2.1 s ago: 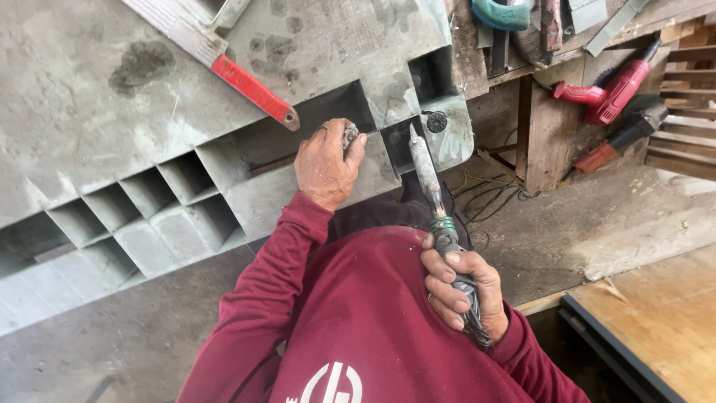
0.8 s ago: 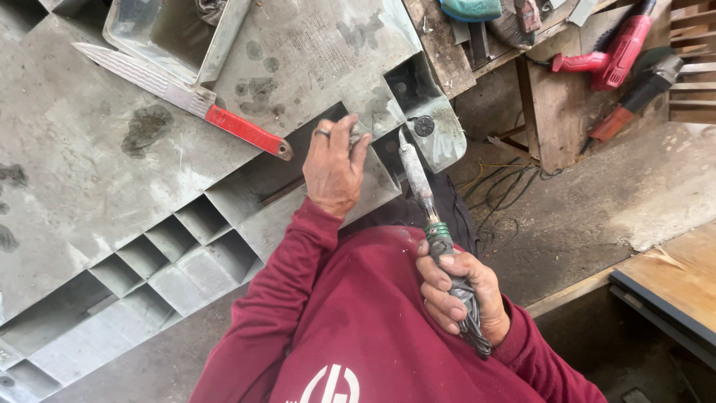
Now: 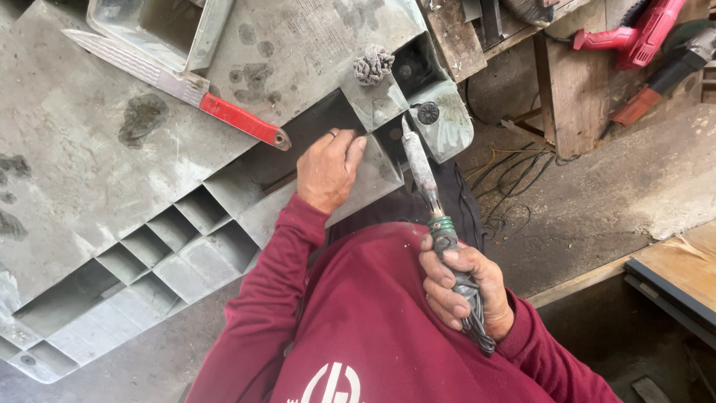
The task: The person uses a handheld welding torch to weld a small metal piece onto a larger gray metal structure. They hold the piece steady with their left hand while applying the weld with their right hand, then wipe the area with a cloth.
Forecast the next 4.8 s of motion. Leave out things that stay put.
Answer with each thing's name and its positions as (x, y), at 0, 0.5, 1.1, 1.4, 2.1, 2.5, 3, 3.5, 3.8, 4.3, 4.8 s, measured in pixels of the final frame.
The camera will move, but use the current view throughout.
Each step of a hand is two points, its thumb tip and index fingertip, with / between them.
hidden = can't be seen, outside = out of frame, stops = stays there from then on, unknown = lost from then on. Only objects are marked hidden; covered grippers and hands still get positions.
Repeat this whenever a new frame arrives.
soldering iron with green handle: (439, 219) (439, 220) (437, 220) (438, 221) (441, 220) (451, 240) (437, 225) (398, 198) (413, 209) (415, 232) (420, 226)
left hand: (364, 141)/(356, 142) (370, 125)/(355, 142) (372, 127)/(358, 143) (373, 128)/(356, 142) (372, 132)/(353, 133) (352, 134)/(343, 128) (428, 239)/(434, 238) (408, 212)/(428, 210) (421, 225)/(430, 220) (447, 259)/(448, 257) (453, 252)/(450, 244)
right hand: (452, 248)/(430, 247) (455, 247)/(432, 247) (449, 254)/(426, 249) (452, 257)/(427, 249) (458, 252)/(432, 247) (466, 282)/(450, 251) (439, 276)/(456, 225) (438, 257)/(427, 227) (454, 83)/(444, 76) (409, 35)/(376, 20) (403, 39)/(374, 25)

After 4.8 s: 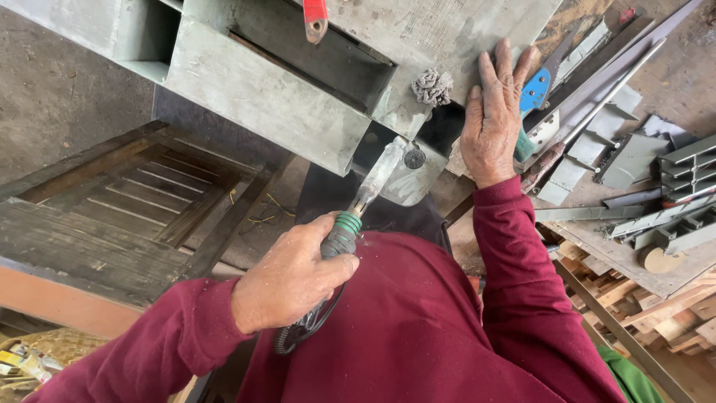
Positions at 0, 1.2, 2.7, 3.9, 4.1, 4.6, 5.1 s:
soldering iron with green handle: (350, 218) (324, 172) (323, 184) (325, 201) (319, 209) (439, 220) (447, 303)
left hand: (353, 263)/(351, 252) (287, 199)/(316, 149) (289, 218)/(315, 164) (291, 242)/(310, 174) (307, 263)/(311, 193) (418, 255)/(424, 212) (393, 317)/(426, 287)
right hand: (480, 90)/(483, 54) (485, 86)/(482, 52) (491, 76)/(487, 51) (490, 81)/(484, 51) (530, 105)/(535, 74) (427, 240)/(406, 204) (420, 293)/(427, 286)

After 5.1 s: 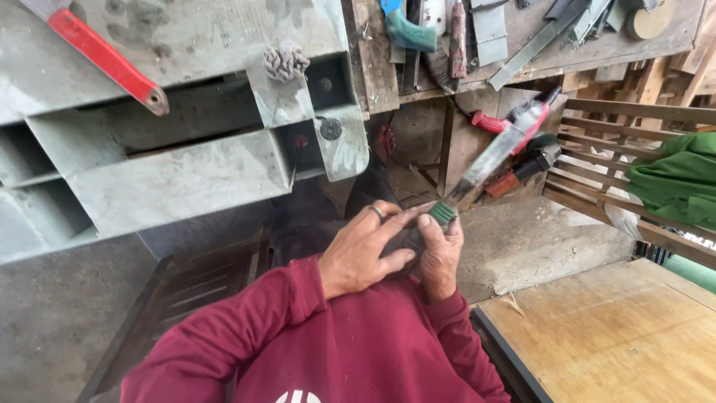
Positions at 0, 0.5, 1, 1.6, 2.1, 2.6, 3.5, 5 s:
soldering iron with green handle: (447, 207) (559, 169) (569, 145) (558, 146) (573, 149) (576, 150) (578, 138) (593, 99)
flat gray plastic strip: (533, 48) (533, 48) (533, 48) (530, 18) stops
long narrow ribbed gray plastic strip: (593, 16) (593, 16) (593, 16) (593, 16) outside stops
ribbed gray plastic strip: hidden hidden hidden hidden hidden hidden (575, 16) outside
left hand: (409, 257)/(413, 210) (531, 195)/(534, 189) (544, 87)/(550, 59) (517, 37)/(523, 21) (587, 39)/(574, 32) (562, 44)/(555, 42) (558, 67)/(552, 67) outside
right hand: (425, 219)/(427, 210) (526, 178)/(533, 174) (547, 156)/(548, 158) (540, 160)/(540, 160) (559, 161)/(558, 161) (565, 159)/(561, 159) (568, 145)/(561, 148) (573, 109)/(573, 105)

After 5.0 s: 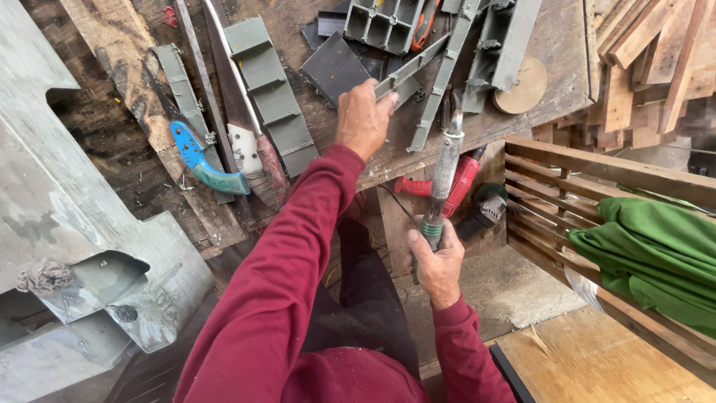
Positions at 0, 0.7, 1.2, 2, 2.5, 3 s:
soldering iron with green handle: (435, 213) (426, 219) (426, 215) (280, 296) (243, 351) (258, 372)
ribbed gray plastic strip: (411, 68) (386, 55) stops
small gray scrap piece: hidden (340, 111) (335, 158) (110, 353) (78, 312) (44, 269)
left hand: (394, 97)/(381, 97) (337, 84)/(348, 86) (334, 124)/(334, 144) (133, 345)/(125, 341) (55, 284)/(46, 265) (32, 304)/(16, 282)
right hand: (412, 233)/(418, 221) (406, 236)/(410, 224) (410, 244)/(411, 231) (287, 322)/(285, 299) (245, 381)/(255, 350) outside/(269, 370)

